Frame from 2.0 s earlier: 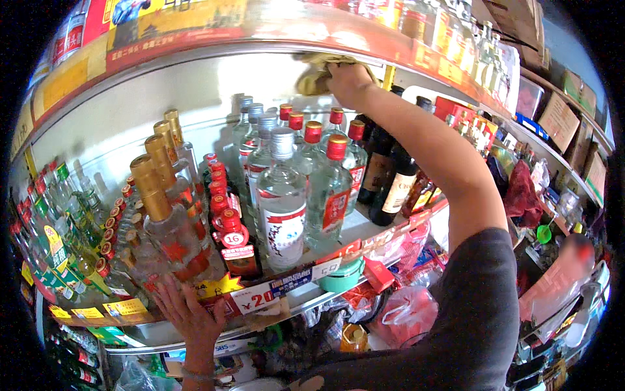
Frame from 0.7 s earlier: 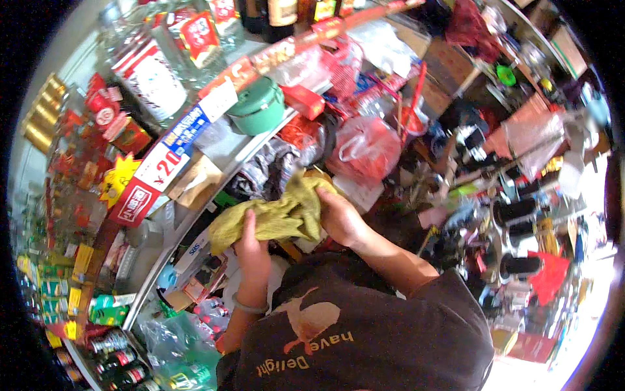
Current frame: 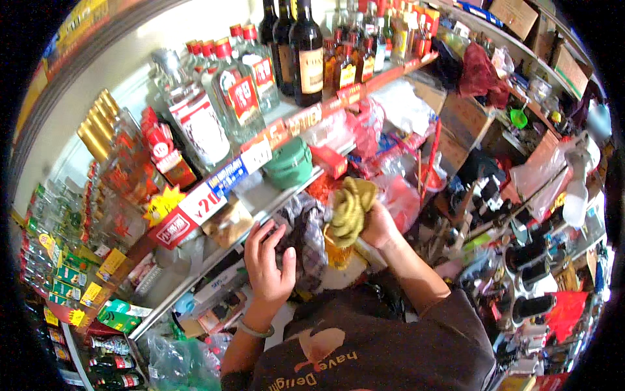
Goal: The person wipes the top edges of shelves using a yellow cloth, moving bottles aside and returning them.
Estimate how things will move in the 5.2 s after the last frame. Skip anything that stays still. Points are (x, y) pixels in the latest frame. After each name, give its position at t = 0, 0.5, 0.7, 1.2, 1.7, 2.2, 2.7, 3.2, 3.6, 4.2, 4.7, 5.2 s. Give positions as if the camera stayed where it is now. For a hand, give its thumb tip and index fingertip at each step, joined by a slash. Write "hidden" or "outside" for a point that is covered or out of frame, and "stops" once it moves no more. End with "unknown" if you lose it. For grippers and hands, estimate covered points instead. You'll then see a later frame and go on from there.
yellow cloth: (352, 208) (376, 27) outside outside (279, 11) (279, 13) (268, 10) (270, 15) (260, 8) outside (240, 26) (251, 7)
left hand: (290, 249)/(283, 229) (255, 169)/(235, 145) (252, 169)/(233, 147) (253, 173)/(227, 157) (250, 176)/(222, 163) (251, 173)/(222, 158) (252, 173)/(223, 159) (252, 172)/(224, 157) (253, 175)/(224, 160) (257, 172)/(228, 158) stops
right hand: (363, 190)/(347, 186) (372, 35)/(383, 21) (344, 6)/outside outside (280, 6)/outside (270, 3)/outside (267, 4)/outside (268, 11)/(261, 9) (271, 18)/(262, 8) (246, 5)/outside (256, 32)/(244, 26) (278, 24)/(276, 25)

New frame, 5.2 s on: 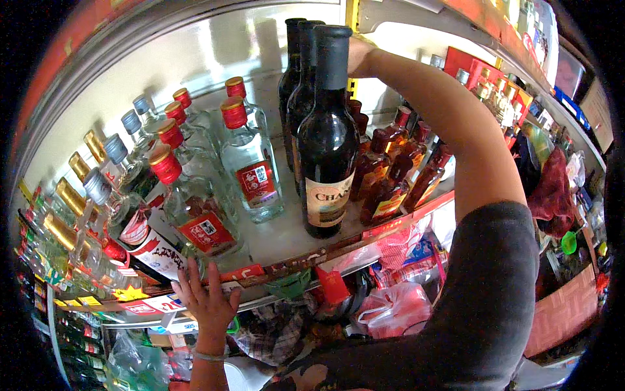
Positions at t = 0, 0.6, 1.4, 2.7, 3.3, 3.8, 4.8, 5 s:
yellow cloth: (293, 38) (320, 11) hidden (381, 13) (452, 48) (426, 46) (370, 47) (411, 51)
right hand: (331, 70)/(329, 70) (319, 32)/(326, 18) (318, 61)/(318, 56) (365, 33)/(364, 18) (446, 69)/(440, 51) (361, 26)/(354, 7) (384, 38)/(362, 1) (429, 50)/(420, 21)

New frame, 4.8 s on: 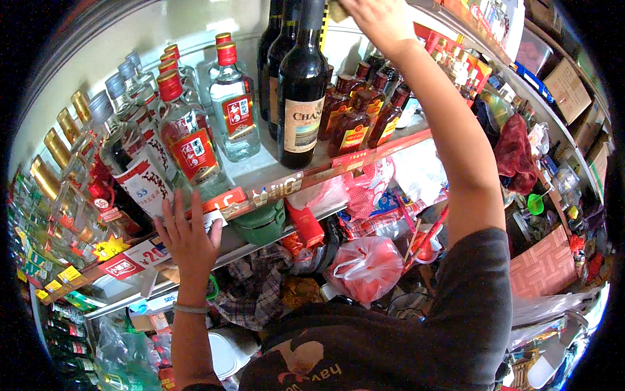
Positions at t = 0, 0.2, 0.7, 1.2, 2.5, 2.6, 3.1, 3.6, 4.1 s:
yellow cloth: (338, 11) (370, 15) (416, 109) (341, 209) (196, 23) (163, 33) (59, 94) hidden hidden
right hand: (349, 4)/outside (385, 15)/outside (436, 115)/(415, 97) (341, 218)/(351, 198) (325, 281)/(318, 286) (324, 281)/(317, 286) (314, 290)/(309, 296) (281, 325)/(276, 328) (246, 352)/(242, 354)

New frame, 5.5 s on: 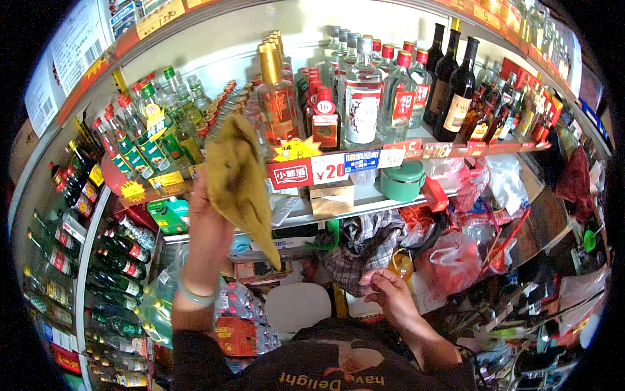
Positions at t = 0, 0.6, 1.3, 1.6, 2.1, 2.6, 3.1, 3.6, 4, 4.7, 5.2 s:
yellow cloth: (239, 181) (326, 231) (443, 29) outside outside (203, 9) (143, 38) (123, 64) (111, 84) (107, 82) (220, 11)
left hand: (218, 179)/(224, 153) (302, 224)/(321, 215) (296, 268)/(302, 260) (277, 283)/(282, 278) (268, 287)/(271, 283) (261, 298)/(265, 294) (252, 306)/(252, 302) (256, 309)/(254, 304) (252, 309)/(250, 304) (246, 314)/(247, 310) (242, 313)/(243, 309)
right hand: (376, 277)/(367, 279) (353, 215)/(330, 204) (439, 31)/(435, 24) outside outside (202, 0)/(201, 8) (136, 38)/(133, 46) (109, 60)/(107, 64) (110, 69)/(108, 71) (105, 73)/(101, 74) (231, 4)/(223, 6)

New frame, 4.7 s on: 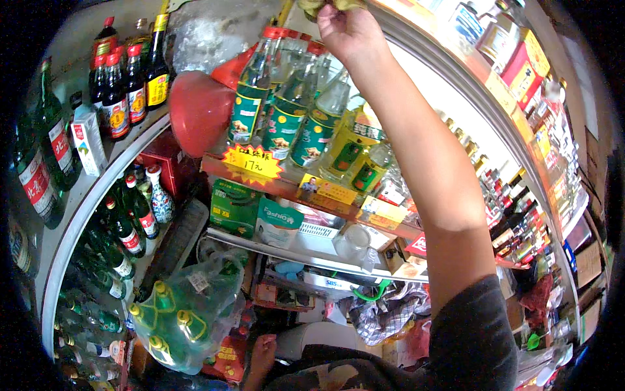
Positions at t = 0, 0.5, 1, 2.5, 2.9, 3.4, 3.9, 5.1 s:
yellow cloth: (324, 6) (473, 95) (446, 186) outside (216, 358) (213, 220) (136, 101) hidden
left hand: (274, 343)/(273, 338) (280, 344)/(278, 339) (321, 345)/(319, 336) outside outside outside (105, 389)/(78, 372) outside
right hand: outside (486, 103)/(479, 96) (463, 200)/(455, 190) outside (221, 334)/(194, 342) (242, 213)/(216, 195) (169, 81)/(140, 63) unknown

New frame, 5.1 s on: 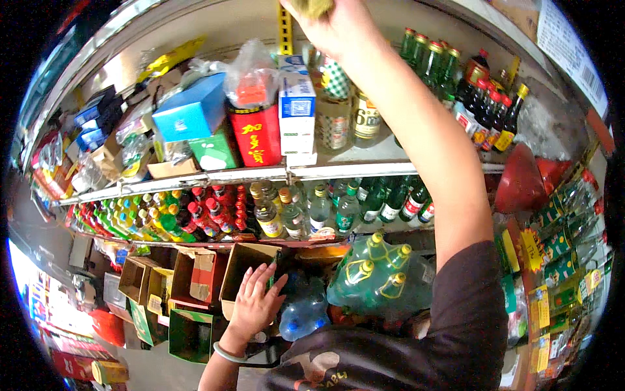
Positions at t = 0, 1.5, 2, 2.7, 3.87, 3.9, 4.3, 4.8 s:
yellow cloth: (312, 7) (474, 44) (522, 60) hidden (349, 13) (354, 12) (325, 11) (345, 20)
left hand: (280, 298)/(283, 278) (309, 280)/(314, 262) (316, 247)/(319, 226) (327, 207)/(333, 185) (329, 206)/(340, 186) (328, 206)/(339, 186) (330, 211)/(341, 188) (330, 213)/(341, 191)
right hand: outside (494, 49)/(493, 46) (514, 44)/(516, 43) (495, 25)/(493, 31) (374, 7)/(367, 4) (380, 10)/(373, 6) (336, 3)/outside (361, 18)/(347, 20)

